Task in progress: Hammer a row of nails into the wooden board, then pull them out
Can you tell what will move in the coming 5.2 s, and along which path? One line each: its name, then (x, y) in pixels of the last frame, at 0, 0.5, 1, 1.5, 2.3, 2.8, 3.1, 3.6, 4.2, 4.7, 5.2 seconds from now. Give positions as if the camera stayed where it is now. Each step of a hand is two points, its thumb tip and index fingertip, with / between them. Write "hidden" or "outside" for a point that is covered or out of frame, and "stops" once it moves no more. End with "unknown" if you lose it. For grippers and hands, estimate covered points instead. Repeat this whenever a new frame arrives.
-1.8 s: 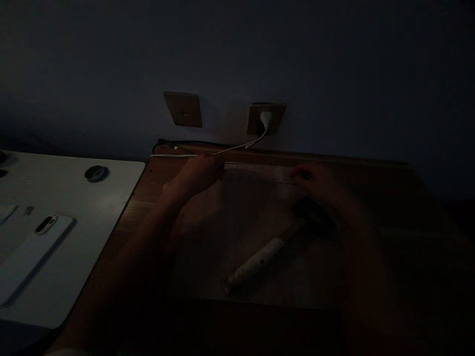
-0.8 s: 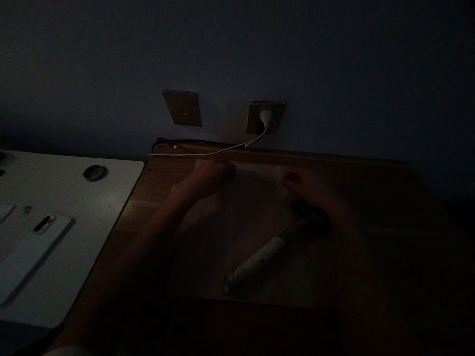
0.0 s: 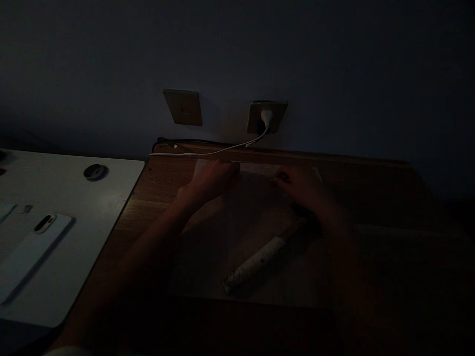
bunch of small metal nails: hidden hidden hidden hidden hidden (241, 173) (240, 172) (249, 179) hidden hidden hidden
left hand: (234, 174)/(234, 178) (237, 176)/(241, 180) (240, 175)/(238, 178) (237, 176)/(240, 180) (243, 174)/(242, 178) (244, 161)/(241, 167) (242, 158)/(242, 163) (253, 169)/(256, 172) (255, 209)/(258, 217) (255, 201)/(261, 211) (257, 208)/(264, 213)
right hand: (275, 179)/(272, 181) (272, 179)/(268, 182) (264, 178)/(259, 180) (260, 176)/(252, 178) (258, 177)/(247, 181) (258, 177)/(248, 181) (257, 168)/(249, 167) (255, 167)/(248, 162) (262, 161)/(254, 158) stops

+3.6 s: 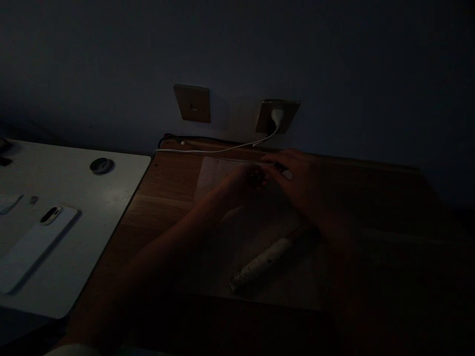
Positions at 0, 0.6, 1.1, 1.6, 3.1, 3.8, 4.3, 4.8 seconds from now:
square wooden board: (262, 224) (262, 224) (262, 224) (262, 224) (237, 242) (177, 230) (198, 237) (275, 260)
black-headed mallet with white handle: (286, 243) (286, 243) (286, 243) (286, 243) (253, 251) (179, 235) (205, 243) (299, 275)
bunch of small metal nails: (256, 178) hidden hidden hidden (238, 212) (180, 205) (195, 211) (269, 234)
left hand: (261, 169)/(265, 171) (261, 209)/(264, 217) (263, 201)/(268, 211) (264, 208)/(272, 214) (151, 234)/(147, 236) (88, 211)/(85, 218) (111, 227)/(109, 227) (190, 260)/(191, 262)
right hand: (265, 166)/(257, 161) (273, 161)/(265, 158) stops

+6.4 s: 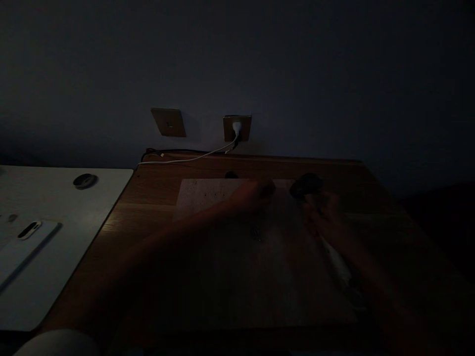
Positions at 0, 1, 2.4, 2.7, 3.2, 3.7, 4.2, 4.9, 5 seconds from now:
black-headed mallet with white handle: (327, 240) (318, 221) (317, 217) (312, 223) (311, 221) stops
left hand: (266, 197)/(271, 194) (272, 182)/(277, 180) (273, 186)/(280, 177) (274, 186)/(280, 175) (272, 184)/(277, 177) (260, 200)/(261, 201) (260, 182)/(266, 181) stops
right hand: (303, 204)/(312, 199) (295, 186)/(294, 189) (296, 186)/(296, 188) (292, 190)/(292, 198) (293, 189)/(295, 198) stops

